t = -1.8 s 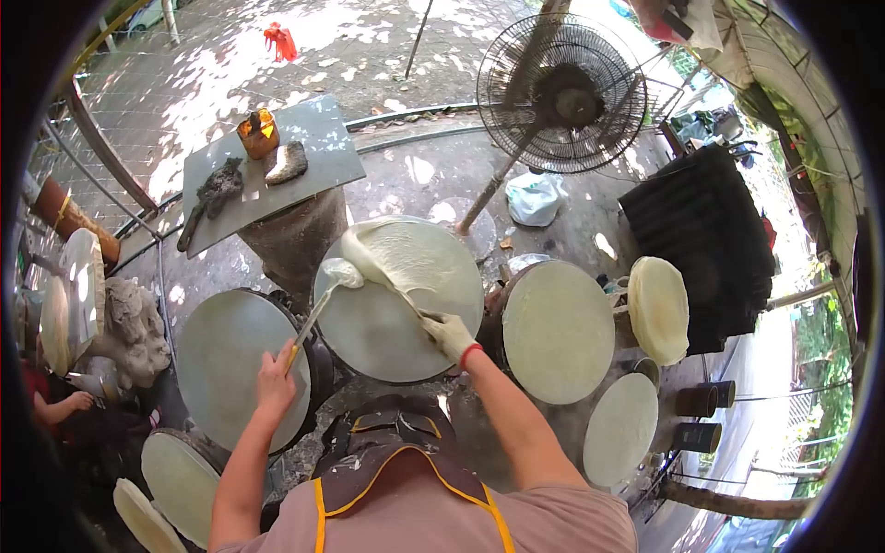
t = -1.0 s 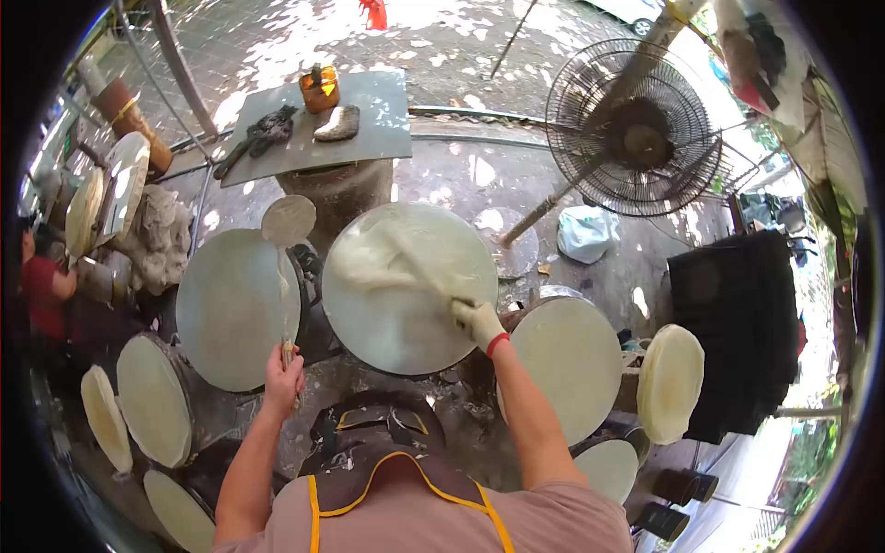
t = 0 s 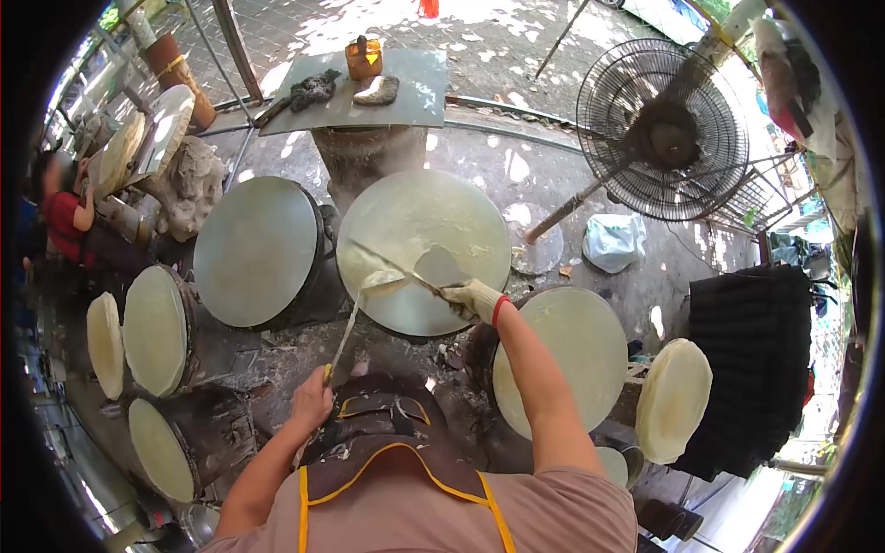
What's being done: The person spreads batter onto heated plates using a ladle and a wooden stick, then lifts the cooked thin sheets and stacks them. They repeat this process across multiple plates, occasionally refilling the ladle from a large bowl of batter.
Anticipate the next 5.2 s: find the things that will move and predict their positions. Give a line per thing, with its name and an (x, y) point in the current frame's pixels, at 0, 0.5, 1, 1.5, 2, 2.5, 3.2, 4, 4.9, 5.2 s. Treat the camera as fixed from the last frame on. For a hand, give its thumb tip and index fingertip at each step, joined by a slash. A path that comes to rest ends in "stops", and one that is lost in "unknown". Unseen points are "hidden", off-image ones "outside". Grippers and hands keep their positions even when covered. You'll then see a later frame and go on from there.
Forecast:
long-handled metal ladle: (354, 317) (325, 301) (203, 284) (190, 325) (251, 373) (290, 386) (313, 361) (344, 363) (338, 357) (255, 341)
flat wooden spreading stick: (415, 278) (457, 319) (328, 329) (371, 347) (424, 358) (423, 378) (448, 333) (466, 309) (403, 346) (404, 305)
left hand: (327, 388)/(324, 370) (299, 367)/(298, 347) (199, 352)/(203, 344) (190, 385)/(197, 373) (255, 436)/(261, 422) (296, 455)/(298, 438) (297, 418)/(303, 405) (335, 408)/(336, 403) (321, 403)/(328, 399) (251, 397)/(256, 390)
right hand: (445, 293)/(439, 296) (454, 344)/(451, 340) (317, 333)/(326, 334) (364, 352)/(370, 352) (415, 377)/(420, 373) (433, 407)/(437, 397) (439, 339)/(441, 328) (469, 322)/(468, 312) (414, 368)/(413, 353) (407, 318)/(403, 324)

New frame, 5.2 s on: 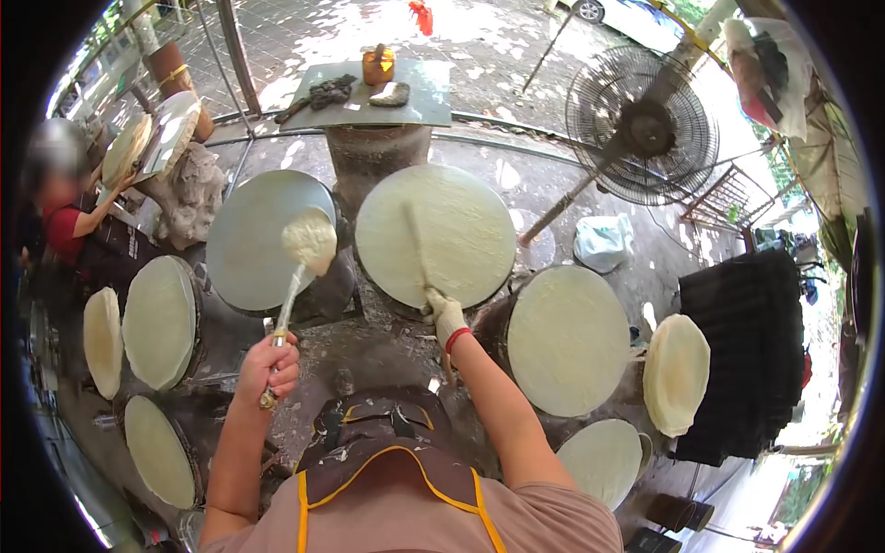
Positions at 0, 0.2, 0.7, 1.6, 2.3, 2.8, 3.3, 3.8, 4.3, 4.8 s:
long-handled metal ladle: (295, 286) (247, 226) (267, 203) (210, 215) (193, 239) (185, 258) (154, 265) (153, 326) (167, 342) (165, 350)
flat wooden spreading stick: (425, 276) (420, 267) (312, 242) (292, 232) (283, 222) (247, 222) (248, 227) (274, 201) (274, 209) (278, 263)
left hand: (285, 346)/(290, 339) (244, 298)/(246, 288) (250, 254)/(249, 241) (193, 260)/(196, 234) (171, 290)/(175, 265) (181, 316)/(173, 295) (175, 305)/(176, 301) (182, 356)/(182, 353) (199, 373)/(198, 369) (191, 388)/(190, 381)
right hand: (428, 288)/(423, 296) (417, 285)/(415, 285) (308, 275)/(321, 268) (283, 242)/(291, 242) (279, 233)/(287, 233) (251, 230)/(258, 232) (267, 225)/(269, 230) (285, 203)/(285, 208) (285, 205)/(287, 210) (308, 263)/(309, 269)

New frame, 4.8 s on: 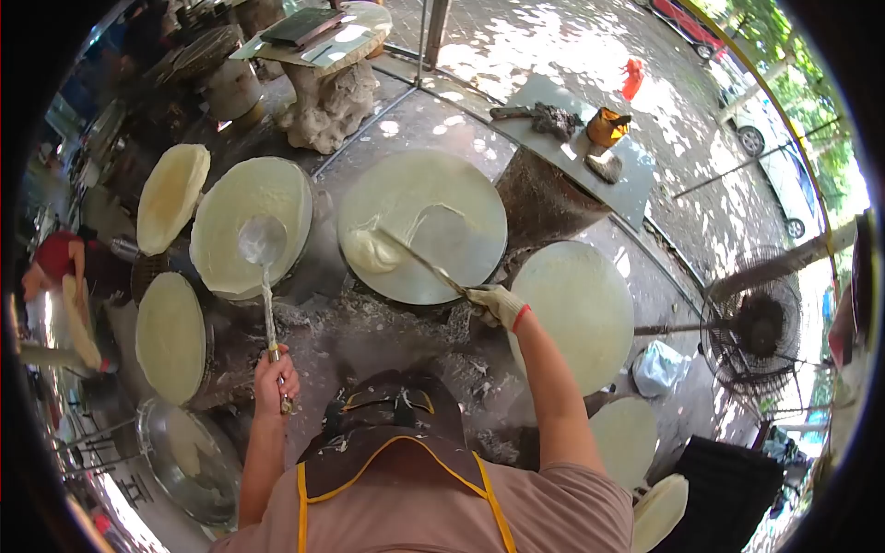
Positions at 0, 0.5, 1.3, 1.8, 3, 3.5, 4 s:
long-handled metal ladle: (267, 299) (201, 320) (222, 345) (313, 363) (346, 334) (369, 341) (393, 292)
flat wooden spreading stick: (437, 271) (352, 304) (383, 326) (451, 317) (479, 294) (476, 262) (429, 317)
left hand: (282, 357)/(284, 348) (204, 381)/(209, 369) (222, 404)/(225, 396) (310, 427)/(316, 418) (326, 380)/(333, 379) (357, 386)/(358, 386) (403, 335)/(399, 333)
right hand: (470, 293)/(465, 297) (334, 313)/(340, 311) (370, 338)/(377, 334) (452, 343)/(457, 340) (473, 306)/(478, 299) (481, 269)/(478, 265) (434, 336)/(431, 329)

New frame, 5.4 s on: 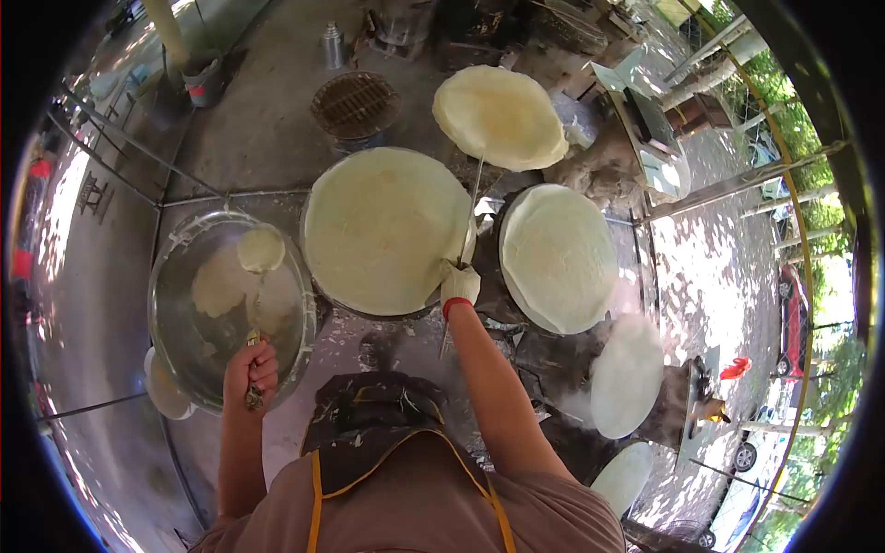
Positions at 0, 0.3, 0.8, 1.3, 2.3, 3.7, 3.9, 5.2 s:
long-handled metal ladle: (257, 297) (238, 284) (345, 299) (459, 296) (311, 285) (244, 362) (235, 341) (195, 366)
flat wooden spreading stick: (463, 252) (489, 220) (626, 260) (628, 292) (558, 14) (272, 328) (265, 310) (252, 335)
thin round cooked sheet: (387, 231) (390, 217) (553, 243) (566, 262) (562, 89) (504, 117) stops
left hand: (260, 343)/(262, 341) (240, 327)/(244, 326) (333, 338)/(342, 335) (440, 341)/(450, 338) (319, 332)/(323, 326) (264, 383)/(263, 384) (249, 375)/(250, 373) (217, 399)/(217, 401)
right hand: (449, 261)/(456, 266) (453, 232)/(456, 231) (606, 264)/(604, 265) (613, 299)/(614, 307) (607, 64)/(609, 62) (280, 324)/(287, 323) (275, 311)/(283, 311) (277, 343)/(273, 331)

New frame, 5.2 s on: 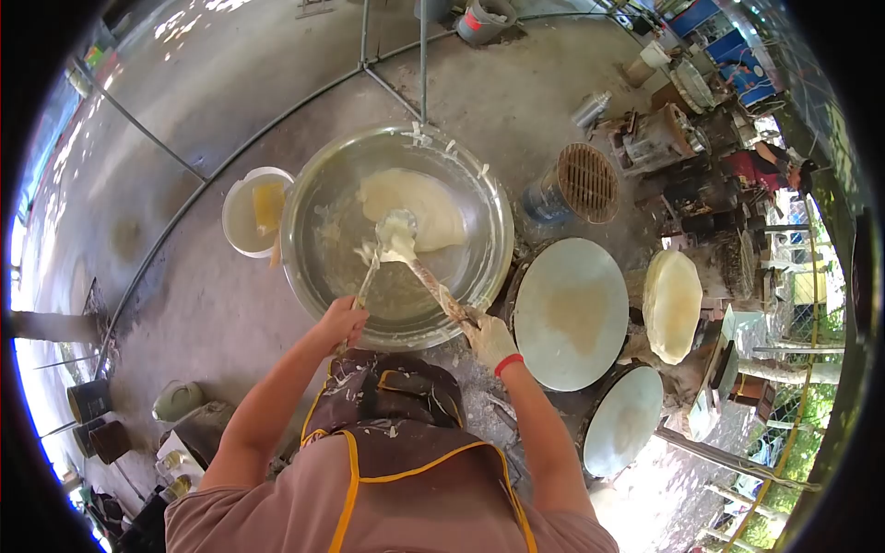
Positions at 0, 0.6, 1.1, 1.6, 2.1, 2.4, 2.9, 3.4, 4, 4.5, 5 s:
long-handled metal ladle: (373, 267) (373, 288) (353, 133) (436, 330) (604, 470) (656, 491) (641, 453) (658, 421) (662, 399) (657, 390) (667, 378)
flat wooden spreading stick: (442, 296) (418, 293) (511, 237) (517, 350) (612, 458) (611, 490) (597, 484) (607, 470) (609, 463) (636, 436) (638, 446)
left hand: (367, 315)/(363, 316) (377, 322)/(375, 323) (313, 279)/(313, 271) (425, 377)/(425, 377) (581, 488)/(575, 489) (643, 493)/(643, 497) (620, 456)/(621, 453) (640, 412)/(645, 409) (640, 383)/(655, 384) (635, 370)/(651, 374) (638, 391)/(640, 385)
right hand: (464, 326)/(464, 312) (430, 307)/(439, 308) (519, 287)/(509, 259) (522, 364)/(514, 351) (606, 476)/(606, 462) (586, 515)/(597, 505) (590, 487)/(590, 485) (601, 471)/(599, 472) (608, 458)/(603, 456) (632, 442)/(631, 437) (633, 458)/(628, 454)

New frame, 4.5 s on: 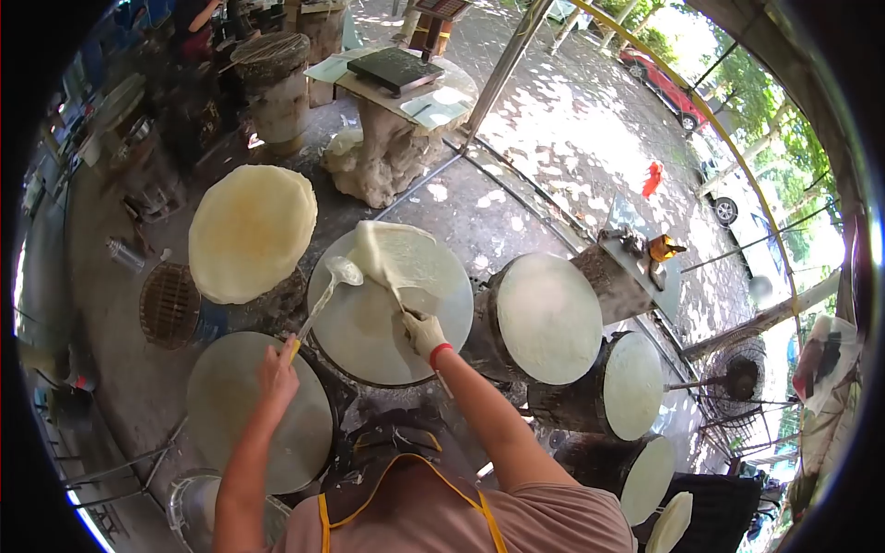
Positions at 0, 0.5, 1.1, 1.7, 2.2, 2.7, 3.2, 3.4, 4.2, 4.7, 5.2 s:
long-handled metal ladle: (319, 304) (291, 312) (295, 355) (356, 385) (376, 397) (350, 408) (226, 477) (225, 500) (309, 506) (401, 486) (385, 468)
flat wooden spreading stick: (401, 304) (415, 301) (396, 307) (443, 258) (423, 324) (466, 349) (366, 409) (380, 403) (444, 390) (461, 408) (474, 372)
left hand: (286, 367)/(291, 336) (301, 387)/(296, 374) (330, 403)/(327, 401) (385, 444)/(372, 437) (407, 466)/(392, 453) (372, 478)/(358, 465) (271, 526)/(267, 519) (265, 542)/(263, 534) (348, 546)/(343, 532) (434, 524)/(426, 510) (406, 516)/(400, 503)
right hand: (407, 316)/(403, 309) (431, 314)/(429, 313) (419, 312)/(413, 314) (450, 280)/(444, 279) (445, 320)/(436, 323) (471, 373)/(462, 366) (360, 424)/(366, 416) (371, 414)/(373, 409) (445, 405)/(441, 402) (479, 416)/(476, 410) (482, 380)/(476, 369)

